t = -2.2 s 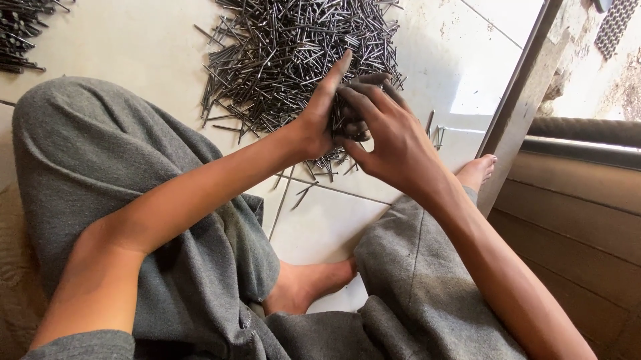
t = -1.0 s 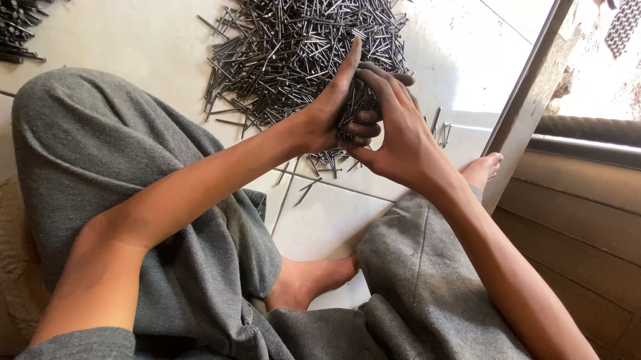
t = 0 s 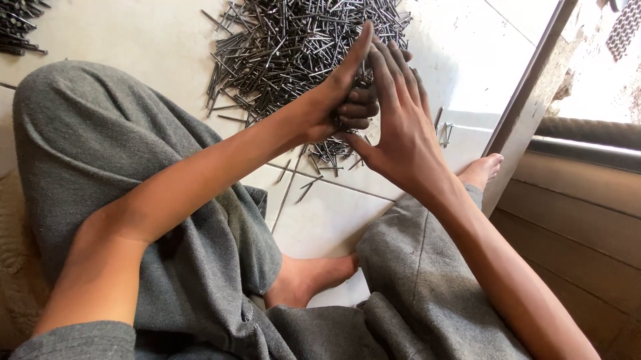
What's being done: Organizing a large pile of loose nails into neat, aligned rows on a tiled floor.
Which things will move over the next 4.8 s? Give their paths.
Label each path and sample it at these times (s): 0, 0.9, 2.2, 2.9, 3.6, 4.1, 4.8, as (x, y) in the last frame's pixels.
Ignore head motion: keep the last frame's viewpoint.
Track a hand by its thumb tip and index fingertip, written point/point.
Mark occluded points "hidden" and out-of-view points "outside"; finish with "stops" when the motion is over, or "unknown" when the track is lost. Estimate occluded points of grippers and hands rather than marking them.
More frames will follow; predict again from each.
bundle of dark steel nails: (357, 90) (356, 94) (357, 120) (355, 129) (361, 133) (361, 131) (357, 137)
left hand: (370, 25)/(415, 69) (366, 25)/(418, 62) (369, 57)/(403, 103) (374, 67)/(385, 77) (388, 76)/(404, 116) (382, 75)/(394, 116) (385, 86)/(393, 116)
right hand: (339, 130)/(376, 50) (350, 121)/(379, 48) (389, 105)/(378, 80) (376, 132)/(372, 111) (396, 124)/(393, 110) (388, 122)/(389, 110) (375, 120)/(369, 122)

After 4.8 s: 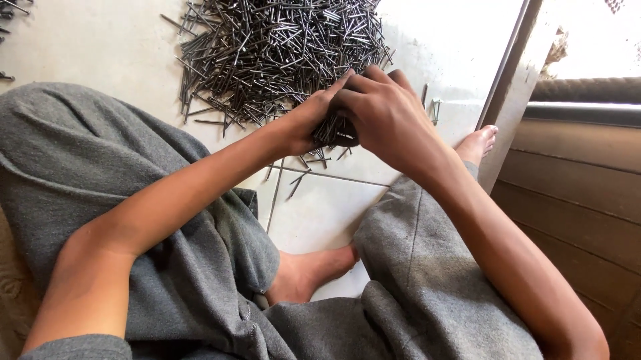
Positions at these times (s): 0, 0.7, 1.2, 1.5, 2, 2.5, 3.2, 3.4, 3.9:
bundle of dark steel nails: (332, 127) (327, 103) (324, 94) (324, 93) (323, 96) (322, 95) (319, 95) (323, 93) (300, 67)
left hand: (353, 71)/(367, 101) (338, 52)/(336, 92) (320, 29)/(352, 69) (320, 31)/(341, 73) (316, 35)/(350, 70) (315, 29)/(337, 83) (318, 29)/(356, 61) (316, 27)/(352, 67) (319, 16)/(306, 45)
right hand: (346, 107)/(340, 110) (337, 106)/(332, 74) (328, 128)/(330, 47) (321, 136)/(323, 48) (325, 127)/(319, 48) (321, 123)/(316, 49) (316, 122)/(308, 53) (316, 129)/(315, 42) (367, 63)/(362, 36)

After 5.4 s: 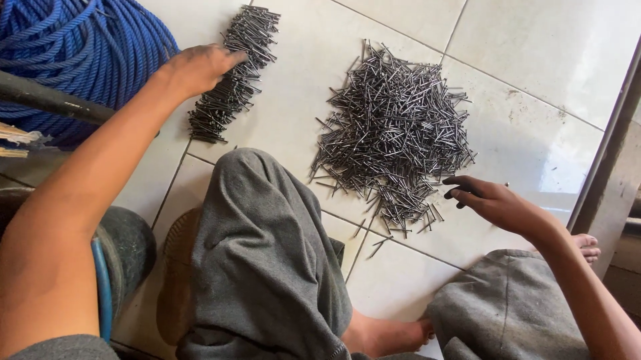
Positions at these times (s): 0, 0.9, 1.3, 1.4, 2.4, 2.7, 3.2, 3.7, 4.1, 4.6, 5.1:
left hand: (201, 63)/(244, 56) (216, 85)/(225, 71) (216, 79)/(232, 71) (227, 65)/(213, 44) (249, 95)/(225, 57) (255, 94)/(222, 53) (254, 89)/(222, 48) (255, 77)/(231, 40) (265, 107)/(278, 78) (266, 121)/(269, 118) (216, 80)/(221, 76)
right hand: (454, 195)/(442, 183) (462, 210)/(454, 202) (464, 212)/(454, 203) (464, 211)/(455, 202) (465, 215)/(452, 202) (461, 217)/(451, 206) (463, 212)/(451, 204) (464, 211)/(453, 203) (463, 210)/(453, 201) (464, 210)/(454, 200) (469, 214)/(459, 204)

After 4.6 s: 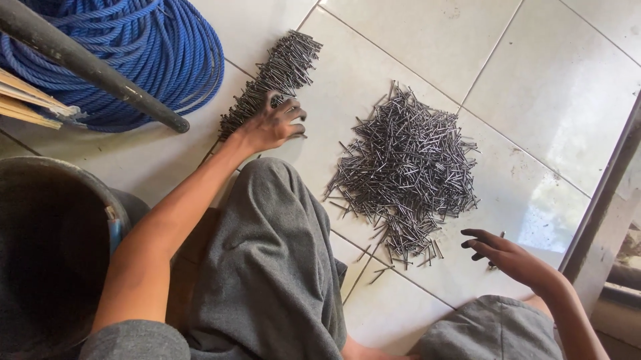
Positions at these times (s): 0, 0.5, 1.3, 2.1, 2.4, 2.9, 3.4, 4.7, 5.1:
left hand: (293, 132)/(297, 130) (259, 86)/(264, 84) (287, 90)/(309, 88) (369, 124)/(378, 104) (362, 120)/(371, 99) (361, 124)/(371, 104) (361, 126)/(369, 107) (361, 122)/(368, 102) (385, 137)/(397, 123)
right hand: (471, 245)/(460, 234) (476, 249)/(465, 238) (486, 248)/(474, 235) (392, 281)/(398, 248) (406, 239)/(425, 203) (393, 237)/(441, 220) (403, 219)/(433, 212) (414, 232)/(422, 218) (427, 225)/(423, 228)

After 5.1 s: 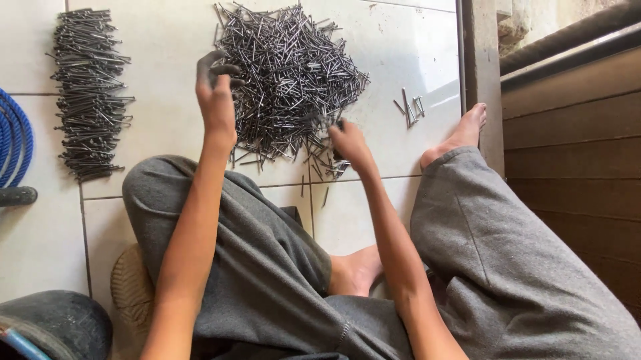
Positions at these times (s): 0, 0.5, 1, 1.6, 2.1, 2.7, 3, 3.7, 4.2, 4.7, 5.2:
handful of dark steel nails: (335, 134) (318, 130) (302, 127) (290, 122) (290, 129) (282, 124) (284, 118) (288, 123) (284, 123) (282, 128) (302, 139)
left hand: (228, 75)/(228, 54) (306, 109)/(325, 109) (300, 105)/(310, 112) (287, 99)/(291, 103) (279, 102)/(296, 109) (261, 93)/(279, 96) (282, 96)/(280, 96) (269, 92)/(293, 94) (268, 90)/(292, 102) (267, 94)/(289, 110) (327, 135)/(313, 140)
right hand: (333, 131)/(332, 135) (320, 114)/(317, 112) (293, 132)/(300, 120) (298, 120)/(305, 101) (284, 123)/(292, 123) (302, 112)/(304, 109) (301, 103)/(306, 101) (301, 103)/(307, 107) (292, 107)/(300, 109) (276, 124)/(279, 124) (307, 104)/(304, 98)

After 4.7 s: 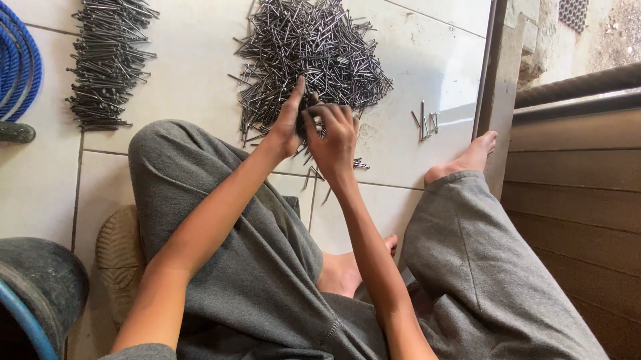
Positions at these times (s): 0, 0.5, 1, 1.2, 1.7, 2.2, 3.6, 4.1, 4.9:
handful of dark steel nails: (307, 117) (327, 132) (326, 137) (323, 137) (316, 129) (298, 108) (307, 112) (312, 114) (316, 120)
left hand: (300, 80)/(317, 100) (354, 133)/(337, 135) (355, 133)/(340, 134) (345, 109)/(340, 131) (321, 93)/(339, 107) (297, 70)/(314, 70) (302, 87)/(325, 92) (312, 83)/(336, 91) (313, 89)/(338, 93)
right hand: (305, 112)/(308, 113) (341, 98)/(337, 91) (351, 95)/(357, 89) (373, 87)/(377, 82) (322, 106)/(319, 99) (305, 159)/(303, 154) (359, 98)/(344, 95) (338, 108)/(330, 108) (323, 123)/(323, 119)

